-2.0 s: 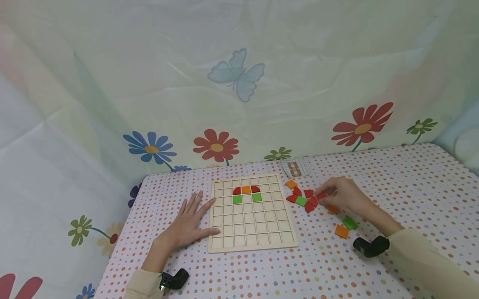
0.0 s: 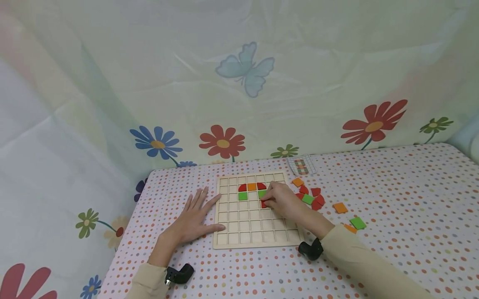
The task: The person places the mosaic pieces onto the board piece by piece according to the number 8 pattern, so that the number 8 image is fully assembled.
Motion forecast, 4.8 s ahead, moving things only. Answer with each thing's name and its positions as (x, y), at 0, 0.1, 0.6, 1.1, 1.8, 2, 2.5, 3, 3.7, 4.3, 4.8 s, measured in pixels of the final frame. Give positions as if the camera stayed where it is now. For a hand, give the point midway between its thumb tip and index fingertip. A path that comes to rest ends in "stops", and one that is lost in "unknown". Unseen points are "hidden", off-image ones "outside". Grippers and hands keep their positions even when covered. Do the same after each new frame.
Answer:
orange square tile: (340, 208) (340, 208) (340, 208) (340, 208) (340, 208) (341, 207) (329, 197) (265, 199) (253, 205) stops
right hand: (272, 202) (273, 202) (273, 203) (308, 203) (348, 208) (350, 208) (334, 199) (274, 198) (261, 203) stops

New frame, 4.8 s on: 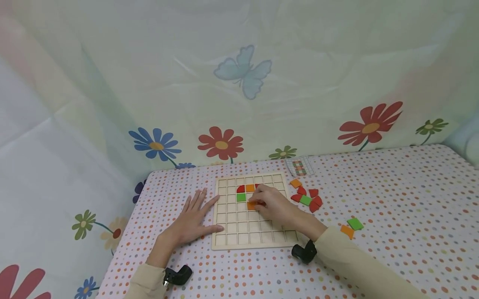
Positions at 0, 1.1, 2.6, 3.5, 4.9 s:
red quarter-circle tile: (317, 201) (317, 202) (316, 203) (243, 207) (241, 206)
right hand: (262, 206) (327, 205) (318, 212) (250, 204) (250, 207)

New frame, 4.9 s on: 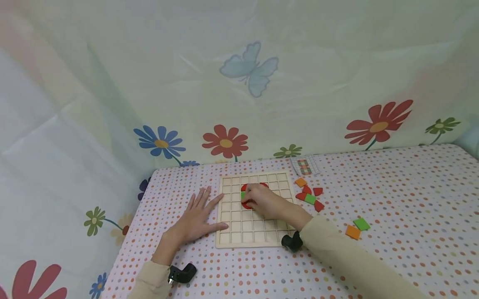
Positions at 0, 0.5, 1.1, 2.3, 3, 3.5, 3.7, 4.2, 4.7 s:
orange square tile: (352, 233) (352, 233) (352, 233) (353, 234) (266, 207) (256, 214) stops
right hand: (255, 206) (275, 228) (344, 232) (356, 234) (274, 209) (264, 213) stops

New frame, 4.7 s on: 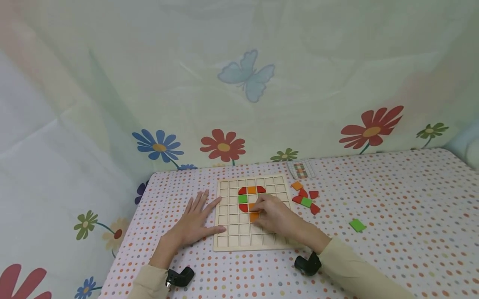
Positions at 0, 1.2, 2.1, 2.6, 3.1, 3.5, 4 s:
red quarter-circle tile: (314, 209) (316, 209) (302, 212) (258, 209) (244, 216) stops
right hand: (264, 218) (324, 210) (309, 216) (268, 210) (253, 214) stops

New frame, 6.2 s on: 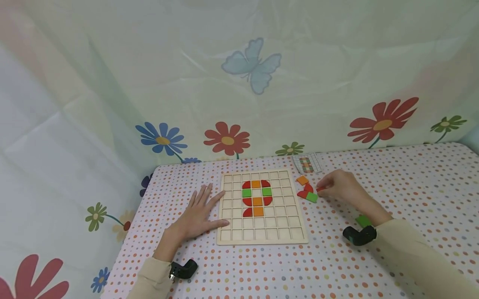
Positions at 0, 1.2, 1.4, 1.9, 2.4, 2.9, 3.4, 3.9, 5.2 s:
red quarter-circle tile: (320, 189) (314, 187) (300, 189) (266, 208) stops
right hand: (330, 192) (322, 186) (310, 189) (276, 207) (277, 210) (276, 210) (276, 210) (292, 203) (321, 199)

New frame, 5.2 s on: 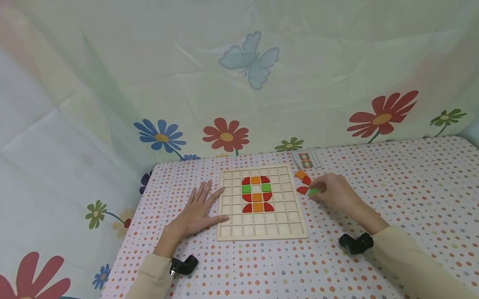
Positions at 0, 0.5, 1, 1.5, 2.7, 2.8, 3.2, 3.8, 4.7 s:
green square tile: (314, 192) (302, 191) (251, 213) (246, 218) stops
green square tile: (364, 216) (364, 216) (364, 216) (364, 216) (364, 216) (364, 216) (364, 216) (362, 215) (349, 208)
right hand: (321, 195) (308, 193) (259, 214) (254, 219) (264, 228) (274, 229) (346, 218) (371, 214) (355, 210)

